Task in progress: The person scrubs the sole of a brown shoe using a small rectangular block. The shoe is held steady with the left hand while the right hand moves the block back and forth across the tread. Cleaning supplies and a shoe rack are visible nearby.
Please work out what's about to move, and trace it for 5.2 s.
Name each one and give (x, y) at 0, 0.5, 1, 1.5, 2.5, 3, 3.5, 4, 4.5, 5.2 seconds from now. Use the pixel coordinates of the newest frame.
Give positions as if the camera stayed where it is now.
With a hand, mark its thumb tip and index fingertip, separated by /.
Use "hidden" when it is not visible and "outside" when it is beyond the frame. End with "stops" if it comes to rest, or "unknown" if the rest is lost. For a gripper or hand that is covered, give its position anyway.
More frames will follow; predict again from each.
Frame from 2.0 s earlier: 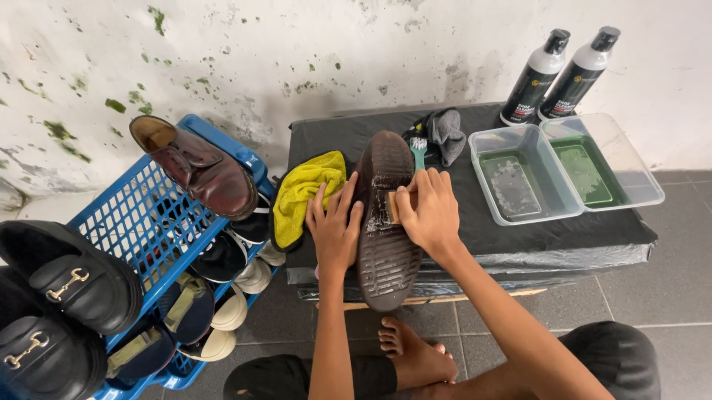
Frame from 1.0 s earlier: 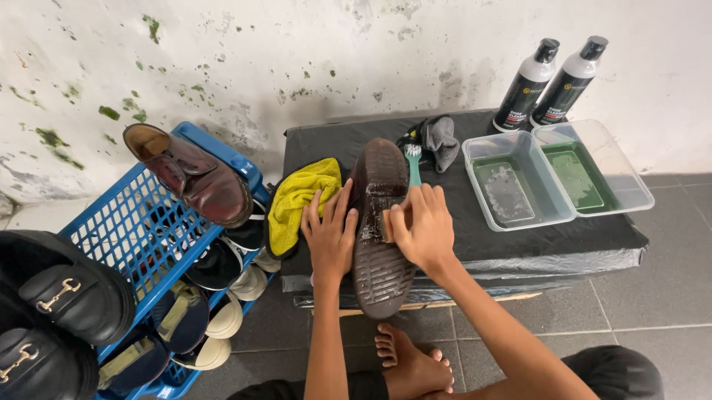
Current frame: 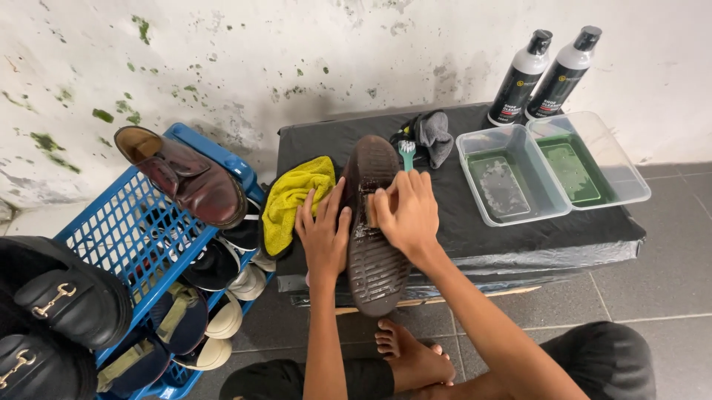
small wooden block brush: (375, 210) (382, 212) (381, 219) (385, 223) (377, 202) (384, 210) (382, 199) (377, 199) (372, 228) (382, 191)
right hand: (380, 191)/(392, 202) (392, 189)/(401, 209) (385, 199)/(398, 215) (389, 199)/(400, 216) (384, 180)/(390, 196) (398, 186)/(398, 208) (391, 179)/(398, 196) (382, 181)/(393, 192) (375, 209)/(389, 218) (390, 174)/(400, 183)

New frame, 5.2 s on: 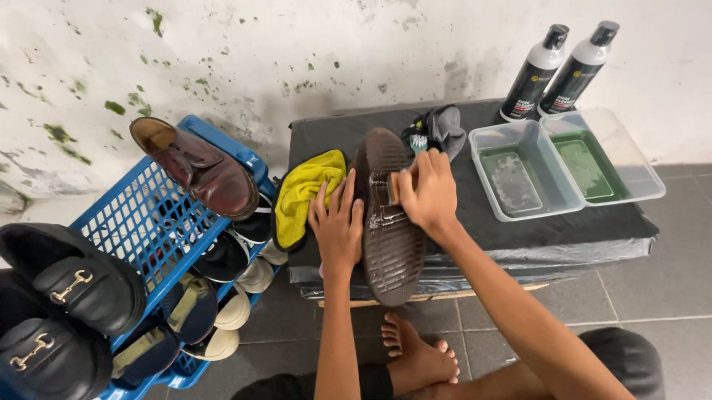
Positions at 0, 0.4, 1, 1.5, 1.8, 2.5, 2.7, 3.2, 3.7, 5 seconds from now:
small wooden block brush: (396, 188) (383, 204) (387, 202) (397, 189) (391, 211) (391, 207) (387, 238) (378, 197) (382, 189) (388, 211)
right hand: (405, 171)/(413, 180) (393, 186)/(400, 198) (396, 184)/(405, 194) (406, 172)/(412, 183) (398, 189)/(406, 202) (402, 187)/(407, 201) (393, 218)/(400, 223) (387, 180)/(393, 185) (395, 172)/(398, 182) (398, 191)/(404, 200)

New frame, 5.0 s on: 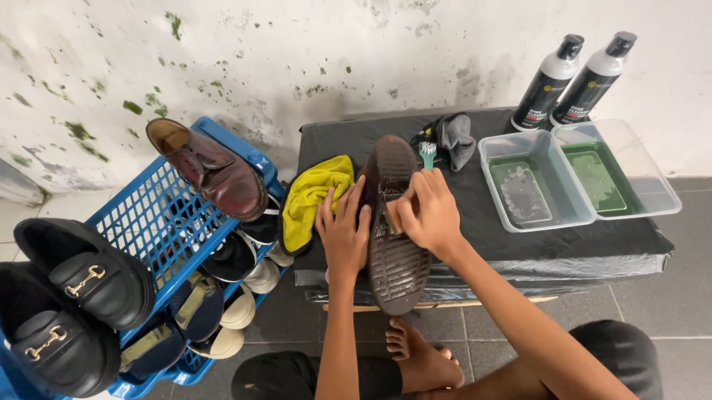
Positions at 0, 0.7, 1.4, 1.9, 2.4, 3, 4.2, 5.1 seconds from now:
small wooden block brush: (396, 216) (391, 202) (392, 193) (391, 187) (389, 201) (385, 220) (389, 218) (404, 219)
right hand: (406, 196)/(412, 205) (402, 181)/(409, 195) (404, 170)/(412, 190) (403, 171)/(411, 184) (401, 179)/(409, 198) (395, 193)/(405, 212) (395, 195)/(406, 207) (416, 199)/(423, 213)

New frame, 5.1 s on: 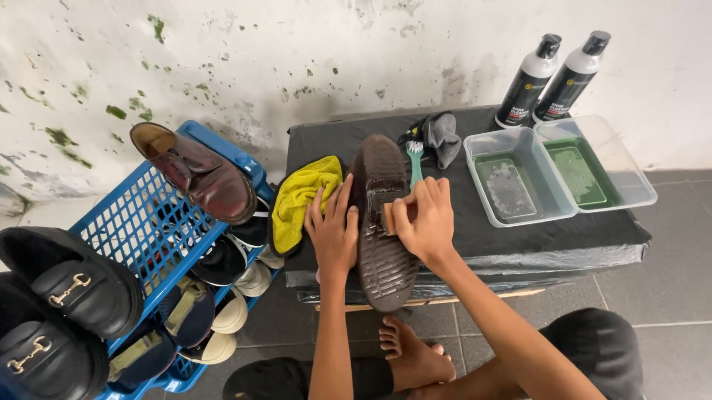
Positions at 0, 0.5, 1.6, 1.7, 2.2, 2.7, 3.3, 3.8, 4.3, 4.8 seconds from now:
small wooden block brush: (390, 218) (391, 209) (383, 217) (390, 213) (380, 212) (366, 206) (374, 209) (378, 215) (379, 220) (381, 214)
right hand: (403, 198)/(409, 212) (403, 194)/(412, 204) (388, 198)/(399, 208) (399, 195)/(408, 204) (392, 191)/(400, 207) (373, 183)/(383, 197) (380, 186)/(388, 198) (388, 190)/(395, 208) (384, 198)/(395, 211) (389, 191)/(396, 203)

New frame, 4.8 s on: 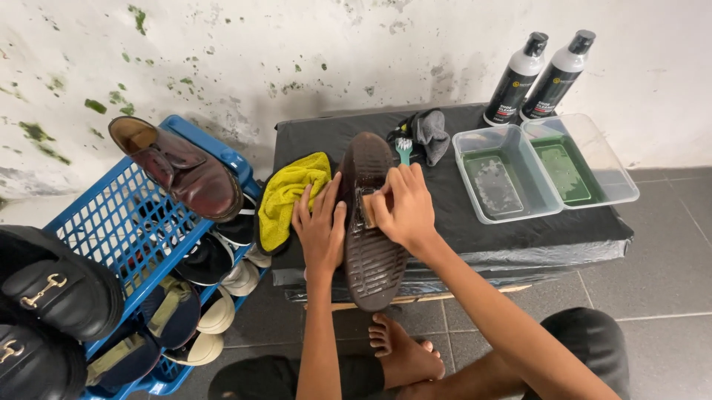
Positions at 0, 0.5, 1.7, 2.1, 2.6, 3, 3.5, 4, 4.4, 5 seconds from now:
small wooden block brush: (372, 210) (377, 222) (381, 224) (384, 201) (385, 191) (377, 197) (377, 204) (378, 188) (370, 196) (379, 180)
left hand: (342, 203)/(339, 175) (344, 202)/(339, 175) (342, 201)/(335, 173) (347, 199)/(340, 170) (350, 209)/(333, 166) (352, 213)/(338, 162) stops
right hand: (380, 188)/(387, 199) (386, 199)/(392, 212) (396, 237)/(386, 227) (394, 221)/(386, 203) (401, 210)/(387, 195) (394, 214)/(376, 202) (399, 222)/(380, 208) (397, 211)/(381, 196) (390, 214)/(374, 204) (395, 196)/(376, 183)

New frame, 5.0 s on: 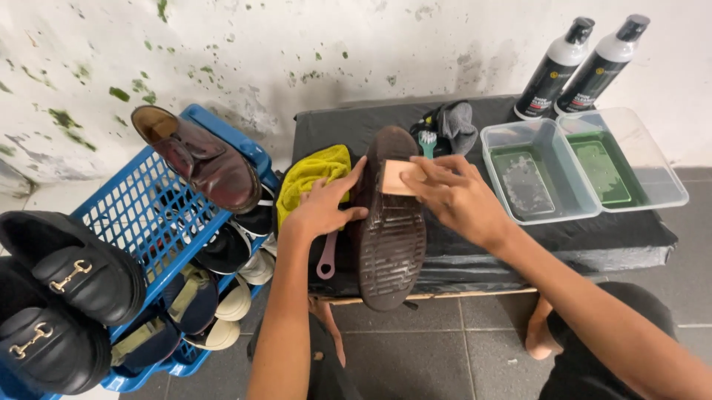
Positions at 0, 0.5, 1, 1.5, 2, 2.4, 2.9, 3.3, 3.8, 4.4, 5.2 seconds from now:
small wooden block brush: (403, 179) (402, 185) (399, 194) (402, 192) (406, 190) (404, 191) (403, 190) (404, 192) (405, 194) (398, 191) (402, 205)
left hand: (370, 209)/(361, 159) (367, 208)/(358, 158) (380, 195)/(375, 153) (399, 212)/(400, 171) (401, 205)/(398, 173) (395, 213)/(386, 177) (394, 209)/(389, 172) (394, 214)/(390, 175) (396, 217)/(390, 172) (395, 215)/(395, 173) (395, 197)/(382, 138)
right hand: (420, 196)/(400, 183) (417, 206)/(399, 191) (417, 211)/(396, 192) (424, 214)/(409, 187) (535, 119)/(428, 118) (540, 126)/(445, 106) (542, 125)/(447, 107) (546, 126)/(446, 105) (491, 131)/(417, 139) (389, 232)/(374, 191) (409, 220)/(392, 203)

